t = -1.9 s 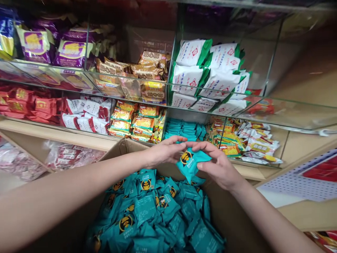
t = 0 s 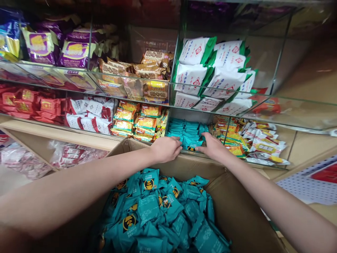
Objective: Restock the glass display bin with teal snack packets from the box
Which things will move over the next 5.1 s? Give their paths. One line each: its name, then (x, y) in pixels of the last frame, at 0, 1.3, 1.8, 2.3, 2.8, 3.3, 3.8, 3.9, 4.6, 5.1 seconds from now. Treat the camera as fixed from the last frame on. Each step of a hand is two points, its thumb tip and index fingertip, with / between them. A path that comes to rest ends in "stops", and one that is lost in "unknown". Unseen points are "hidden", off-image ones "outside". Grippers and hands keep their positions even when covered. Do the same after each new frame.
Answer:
teal snack packet: hidden (187, 186) (188, 166) (188, 166) (184, 171) (185, 168) (189, 163) (188, 163) hidden hidden
left hand: (183, 148)/(181, 147) (172, 140)/(179, 139) (192, 167)/(191, 154) (190, 168)/(192, 149) (193, 165)/(190, 164) (189, 152)/(185, 157) (188, 145)/(184, 147) (188, 146)/(185, 149) (189, 174)/(192, 174) (184, 186)/(186, 187)
right hand: (196, 146)/(201, 134) (188, 191)/(181, 185) (195, 161)/(192, 157) (196, 157)/(194, 158) (186, 182)/(187, 172) (188, 175)/(188, 172) (196, 161)/(189, 162) (194, 164)/(188, 163) (209, 134)/(206, 131) (201, 137)/(203, 134)

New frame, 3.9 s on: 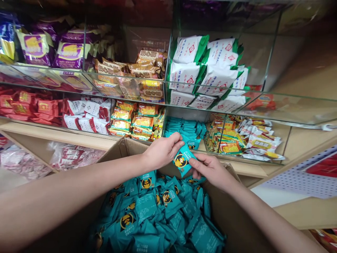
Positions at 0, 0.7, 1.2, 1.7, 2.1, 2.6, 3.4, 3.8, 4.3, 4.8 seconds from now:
teal snack packet: hidden hidden hidden hidden hidden (175, 185) (189, 162) (192, 167) (189, 159) (192, 155)
left hand: (184, 144)/(181, 147) (186, 171)/(189, 171) (181, 184)/(183, 184) (171, 196)/(174, 190) (173, 198)/(178, 188) (174, 191)/(180, 181) (190, 167)/(189, 158) (189, 170)/(183, 160) (187, 146)/(184, 144) (188, 154)/(186, 146)
right hand: (189, 162)/(184, 161) (206, 132)/(203, 129) (198, 135)/(200, 133) (190, 195)/(191, 190) (205, 248)/(194, 224) (197, 217)/(193, 222) (198, 154)/(196, 151) (198, 156)/(200, 158) (203, 152)/(205, 156) (206, 150)/(208, 153)

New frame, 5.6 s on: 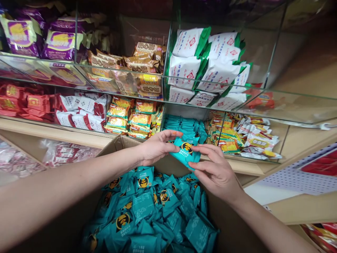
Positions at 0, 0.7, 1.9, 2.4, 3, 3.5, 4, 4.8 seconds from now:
teal snack packet: (167, 199) (167, 199) (167, 199) (167, 199) (167, 199) (167, 199) (166, 200) (175, 156)
left hand: (182, 151)/(184, 136) (188, 158)/(184, 149) (179, 153)/(180, 150) (179, 153)/(180, 151) (179, 154)/(180, 152) (177, 159)/(178, 160) (163, 193)/(168, 185) (181, 140)/(183, 137)
right hand: (197, 168)/(189, 168) (194, 160)/(203, 147) unknown

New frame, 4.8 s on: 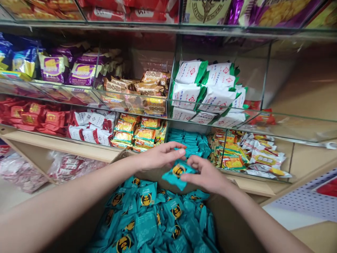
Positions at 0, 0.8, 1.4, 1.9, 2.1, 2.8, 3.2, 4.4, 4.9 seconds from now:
teal snack packet: (179, 174) (184, 173) (186, 179) (179, 168) (178, 167) hidden hidden hidden hidden
left hand: (185, 159)/(187, 154) (191, 173)/(185, 174) (192, 171)/(188, 175) (186, 157)/(180, 157) (185, 155)/(179, 161) (183, 163)/(181, 162) (181, 166)/(181, 165) (183, 167)/(182, 166) (186, 163)/(184, 163)
right hand: (181, 181)/(188, 173) (192, 157)/(191, 164) (192, 157)/(190, 164) (184, 168)/(188, 169) (182, 170)/(186, 169) (211, 154)/(210, 149) (206, 154)/(203, 152) outside (203, 221)/(197, 216)

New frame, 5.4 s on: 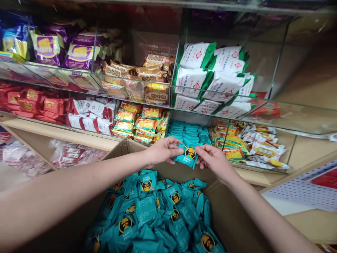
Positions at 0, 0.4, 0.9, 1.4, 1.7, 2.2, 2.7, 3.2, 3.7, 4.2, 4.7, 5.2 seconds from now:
teal snack packet: (187, 155) (190, 157) (191, 157) (188, 155) (188, 153) (189, 155) (207, 148) (208, 149) hidden hidden hidden hidden
left hand: (188, 150)/(184, 147) (189, 146)/(184, 150) (189, 148)/(186, 146) (192, 155)/(184, 154) (192, 153)/(183, 153) (186, 144)/(182, 146) (182, 153)/(183, 149) (183, 155)/(183, 150) (182, 157)/(184, 152) (184, 157)/(184, 155) (171, 200)/(175, 192) (162, 201)/(170, 191)
right hand: (194, 148)/(194, 152) (200, 147)/(199, 156) (201, 147)/(200, 156) (192, 154)/(193, 148) (194, 153)/(197, 145) (194, 154)/(200, 152) (204, 142)/(205, 139) (203, 149)/(203, 142) (208, 153)/(205, 150) (202, 144)/(201, 145) (188, 170)/(189, 172) (179, 211)/(168, 187)

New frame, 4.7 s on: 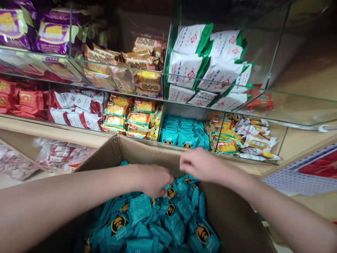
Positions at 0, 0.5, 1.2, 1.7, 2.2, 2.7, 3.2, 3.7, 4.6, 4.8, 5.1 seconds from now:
teal snack packet: hidden hidden (177, 151) (177, 144) (176, 144) (182, 117) (173, 116) (170, 115) (172, 110) stops
teal snack packet: (141, 181) (141, 181) (141, 181) (141, 181) (141, 181) (141, 181) (141, 181) (141, 181) (140, 179) (162, 157) (176, 142)
left hand: (166, 197)/(170, 188) (157, 198)/(165, 188) (180, 139)/(174, 143) (176, 140)/(172, 130) (178, 142)/(173, 135) (168, 150)/(168, 147) (165, 150)/(169, 147) (165, 150)/(169, 147) (168, 146)/(171, 144) (170, 130)/(173, 135) (178, 145)/(176, 142)
right hand: (183, 167)/(184, 168) (175, 207)/(163, 183) (181, 150)/(180, 154) (181, 152)/(178, 141) (183, 143)/(187, 141) (184, 117)/(188, 117) (178, 115)/(177, 113) (177, 111)/(178, 113) (143, 181)/(147, 174) (163, 162)/(165, 157) (183, 145)/(182, 143)

